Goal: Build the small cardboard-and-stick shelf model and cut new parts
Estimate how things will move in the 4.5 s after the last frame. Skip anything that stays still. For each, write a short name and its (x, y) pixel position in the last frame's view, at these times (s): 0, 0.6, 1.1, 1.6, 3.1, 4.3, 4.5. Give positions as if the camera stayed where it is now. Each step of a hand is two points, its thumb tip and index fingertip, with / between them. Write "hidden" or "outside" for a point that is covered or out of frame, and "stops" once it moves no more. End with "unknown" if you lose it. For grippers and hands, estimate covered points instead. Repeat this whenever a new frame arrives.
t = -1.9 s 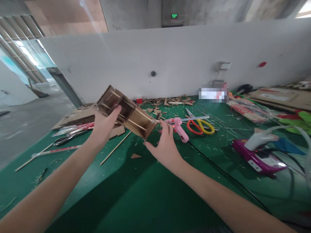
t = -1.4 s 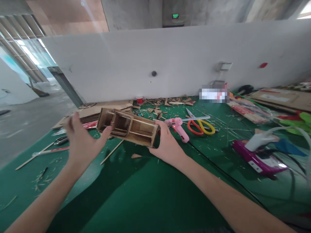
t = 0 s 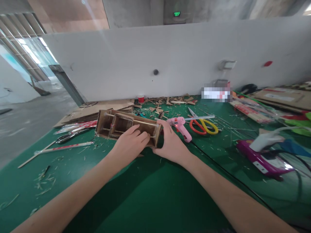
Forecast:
cardboard-and-stick shelf model: (128, 128) (128, 128) (127, 131) (123, 134) (123, 135) (126, 131) (126, 131)
left hand: (143, 150)/(147, 138) (146, 147)/(148, 136) (140, 139)/(141, 143) (140, 140)/(140, 143) (139, 145)/(141, 144) (148, 145)/(145, 140) (148, 145)/(144, 141)

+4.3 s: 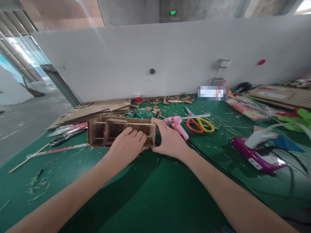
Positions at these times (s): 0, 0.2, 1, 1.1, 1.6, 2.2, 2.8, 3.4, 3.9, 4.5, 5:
cardboard-and-stick shelf model: (122, 132) (122, 132) (121, 132) (121, 132) (120, 133) (119, 134) (119, 132) (117, 134) (118, 137) (114, 143) (113, 145)
left hand: (145, 145)/(141, 141) (145, 145)/(141, 141) (145, 145)/(140, 141) (145, 145)/(140, 141) (145, 145)/(140, 140) (144, 146)/(139, 141) (139, 147)/(139, 144) (137, 147)/(142, 141) (136, 150)/(141, 142) (140, 145)/(142, 144) (137, 146)/(142, 144)
right hand: (155, 145)/(151, 121) (156, 145)/(151, 122) (155, 145)/(150, 122) (155, 145)/(150, 122) (155, 146)/(150, 123) (154, 145)/(149, 124) (151, 146)/(148, 125) (152, 148)/(147, 127) (148, 147)/(147, 121) (151, 140)/(150, 124) (152, 140)/(149, 126)

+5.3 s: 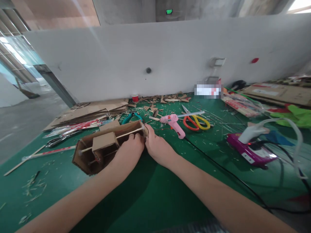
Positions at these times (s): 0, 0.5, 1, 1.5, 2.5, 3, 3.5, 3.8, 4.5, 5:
cardboard-and-stick shelf model: (110, 145) (109, 146) (108, 144) (112, 141) stops
left hand: (135, 144)/(140, 140) (134, 145)/(139, 142) (131, 143)/(136, 143) (134, 149)/(138, 148) (145, 155)/(138, 148) (146, 155)/(136, 149) (136, 142)/(137, 145) (141, 140)/(142, 145) (140, 140)/(140, 145) (142, 139)/(143, 144)
right hand: (149, 139)/(145, 125) (148, 140)/(145, 125) (146, 136)/(145, 122) (145, 152)/(141, 122) (146, 154)/(143, 125) (147, 153)/(143, 125) (146, 152)/(143, 124) stops

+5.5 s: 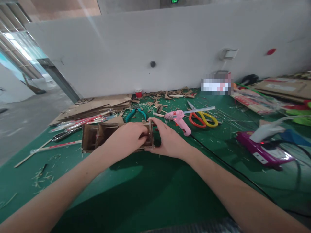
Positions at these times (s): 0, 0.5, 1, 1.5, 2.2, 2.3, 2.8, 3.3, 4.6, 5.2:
cardboard-and-stick shelf model: (118, 137) (118, 136) (117, 137) (117, 137) (117, 136) (116, 136) (120, 134) (122, 131) (124, 127) (121, 126)
left hand: (146, 135)/(145, 141) (145, 137)/(147, 141) (142, 138)/(144, 141) (144, 138)/(143, 141) (144, 137)/(144, 140) (144, 138)/(144, 141) (146, 141)/(145, 140) (140, 138)/(144, 141) (143, 137)/(149, 134) (145, 133)/(144, 136)
right hand: (149, 149)/(147, 119) (149, 149)/(147, 119) (149, 150)/(146, 120) (148, 150)/(146, 119) (147, 148)/(144, 124) (147, 148)/(144, 124) (153, 141)/(143, 128) (148, 144)/(144, 124) (153, 139)/(146, 122) (144, 144)/(150, 116)

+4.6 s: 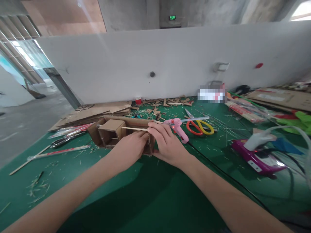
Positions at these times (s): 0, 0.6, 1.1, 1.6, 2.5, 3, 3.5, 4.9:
cardboard-and-stick shelf model: (124, 135) (121, 134) (122, 137) (122, 136) (123, 137) (121, 140) (124, 137) (140, 118)
left hand: (141, 145)/(147, 141) (144, 141)/(143, 143) (142, 142)/(144, 143) (140, 144)/(146, 144) (138, 143)/(144, 143) (141, 145)/(144, 150) (139, 143)/(144, 149) (126, 117)/(125, 122)
right hand: (151, 147)/(145, 130) (142, 151)/(149, 125) (146, 150)/(143, 129) (149, 147)/(143, 131) (144, 153)/(147, 129) (148, 149)/(140, 136) (148, 150)/(143, 133) (148, 138)/(162, 121)

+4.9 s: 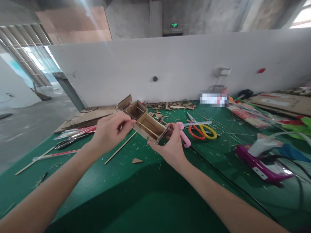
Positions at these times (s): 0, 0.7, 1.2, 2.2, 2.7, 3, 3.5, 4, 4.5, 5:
cardboard-and-stick shelf model: (143, 121) (146, 116) (132, 123) (147, 124) (147, 124) (145, 124) (141, 124) (142, 126) (139, 127) (136, 125)
left hand: (130, 121)/(129, 125) (124, 116)/(122, 117) (120, 118)/(123, 117) (136, 122)/(135, 131) (129, 117)/(127, 111) unknown
right hand: (151, 141)/(165, 125) (153, 138)/(170, 122) (142, 156)/(154, 134) (147, 151)/(152, 143) (148, 152)/(150, 148) (133, 179)/(133, 167) (149, 162)/(144, 165) (157, 131)/(155, 133) (155, 138)/(156, 123) (151, 152)/(149, 151)

